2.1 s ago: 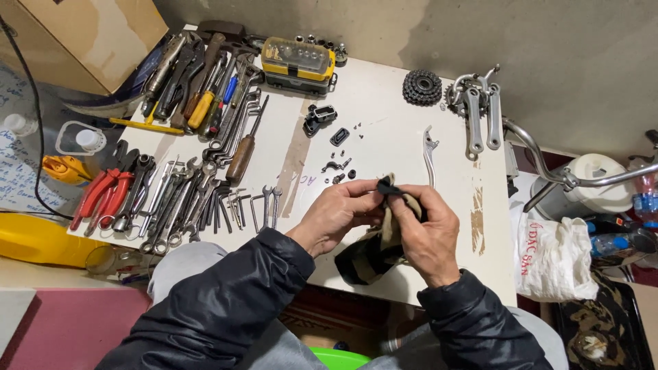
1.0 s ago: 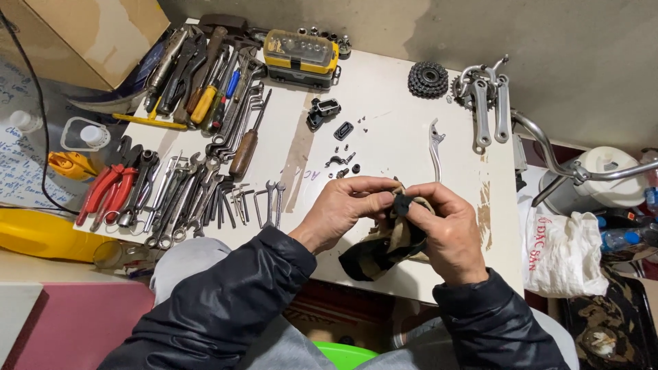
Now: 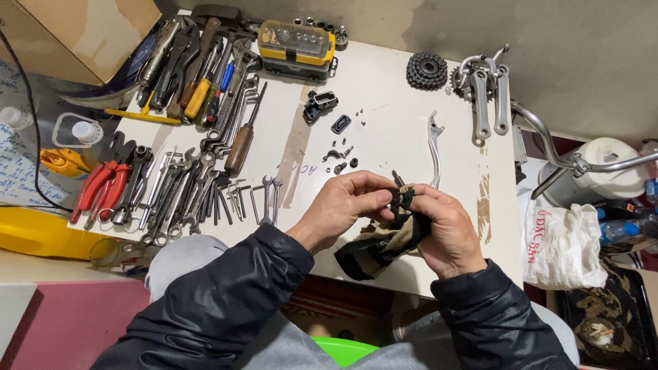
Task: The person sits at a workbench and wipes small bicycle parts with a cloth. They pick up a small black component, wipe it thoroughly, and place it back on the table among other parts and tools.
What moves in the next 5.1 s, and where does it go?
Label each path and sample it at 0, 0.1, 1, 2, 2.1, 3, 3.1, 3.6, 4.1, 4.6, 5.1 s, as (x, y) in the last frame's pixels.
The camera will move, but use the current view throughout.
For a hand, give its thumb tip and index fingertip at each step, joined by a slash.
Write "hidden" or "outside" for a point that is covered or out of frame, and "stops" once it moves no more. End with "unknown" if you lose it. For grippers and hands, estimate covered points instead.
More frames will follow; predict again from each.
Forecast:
small black bicycle part: (395, 199) (395, 194) (394, 194) (393, 198) (384, 189) (387, 195) (387, 196) (389, 199) (387, 196) stops
left hand: (390, 196)/(393, 185) (388, 189)/(392, 181) (394, 202)/(395, 176) (392, 201)/(395, 179) (386, 196)/(389, 172) (379, 189)/(385, 183) (385, 194)/(389, 194) (384, 194)/(388, 186) (383, 186)/(387, 182) (380, 188)/(384, 184) (378, 188)/(388, 185)
right hand: (408, 206)/(402, 192) (410, 197)/(406, 185) (405, 198)/(405, 188) (402, 193)/(405, 184) (411, 191)/(414, 181) (394, 206)/(390, 190) (399, 203)/(395, 190) (402, 194)/(404, 183) (404, 195)/(405, 183) (414, 189)/(416, 179) (406, 190)/(406, 179)

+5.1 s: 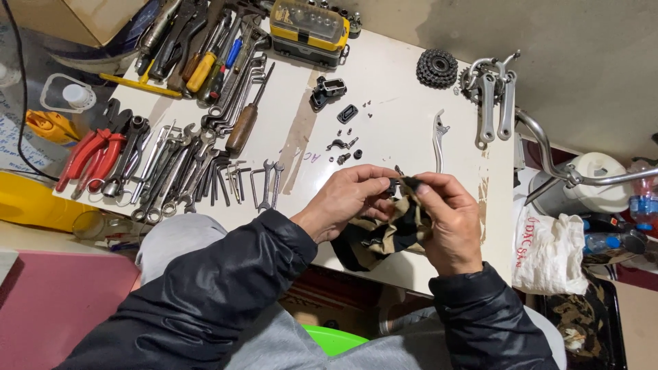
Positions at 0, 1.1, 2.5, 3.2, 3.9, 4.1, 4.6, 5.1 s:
small black bicycle part: (392, 188) (392, 195) (389, 200) (392, 203) (389, 200) (388, 200) (391, 196) (393, 196)
left hand: (386, 180)/(395, 178) (389, 189)/(398, 189) (390, 188)/(391, 192) (395, 196)/(394, 192) (393, 190)/(393, 192) (390, 189)/(393, 191) (396, 181)/(396, 190) (391, 188)/(388, 189)
right hand: (416, 183)/(416, 173) (403, 197)/(406, 184) (406, 190)/(407, 181) (400, 199)/(407, 181) (410, 192)/(417, 176) (405, 196)/(412, 182) (400, 202)/(405, 188) (400, 198)/(403, 189)

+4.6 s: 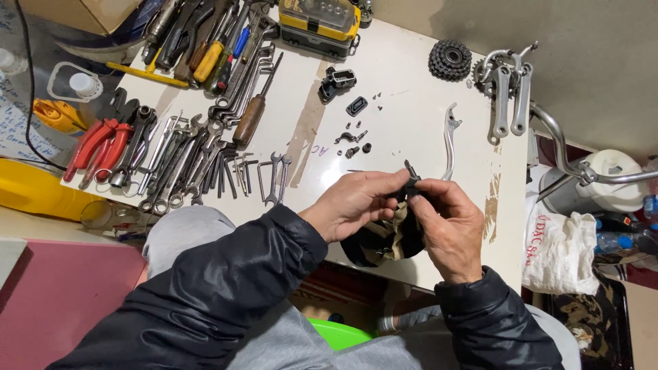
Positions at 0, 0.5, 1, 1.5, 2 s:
camouflage cloth: (387, 231) (388, 232) (391, 232) (404, 234) (406, 232)
small black bicycle part: (401, 191) (402, 191) (407, 192) (411, 193) (415, 194)
left hand: (406, 176)/(406, 185) (401, 183)/(398, 183) (398, 185)/(396, 181) (414, 201)/(421, 191) (412, 195)/(415, 177)
right hand: (410, 197)/(416, 184) (411, 194)/(414, 184) (414, 198)/(409, 189) (431, 204)/(423, 198) (447, 195)/(439, 185)

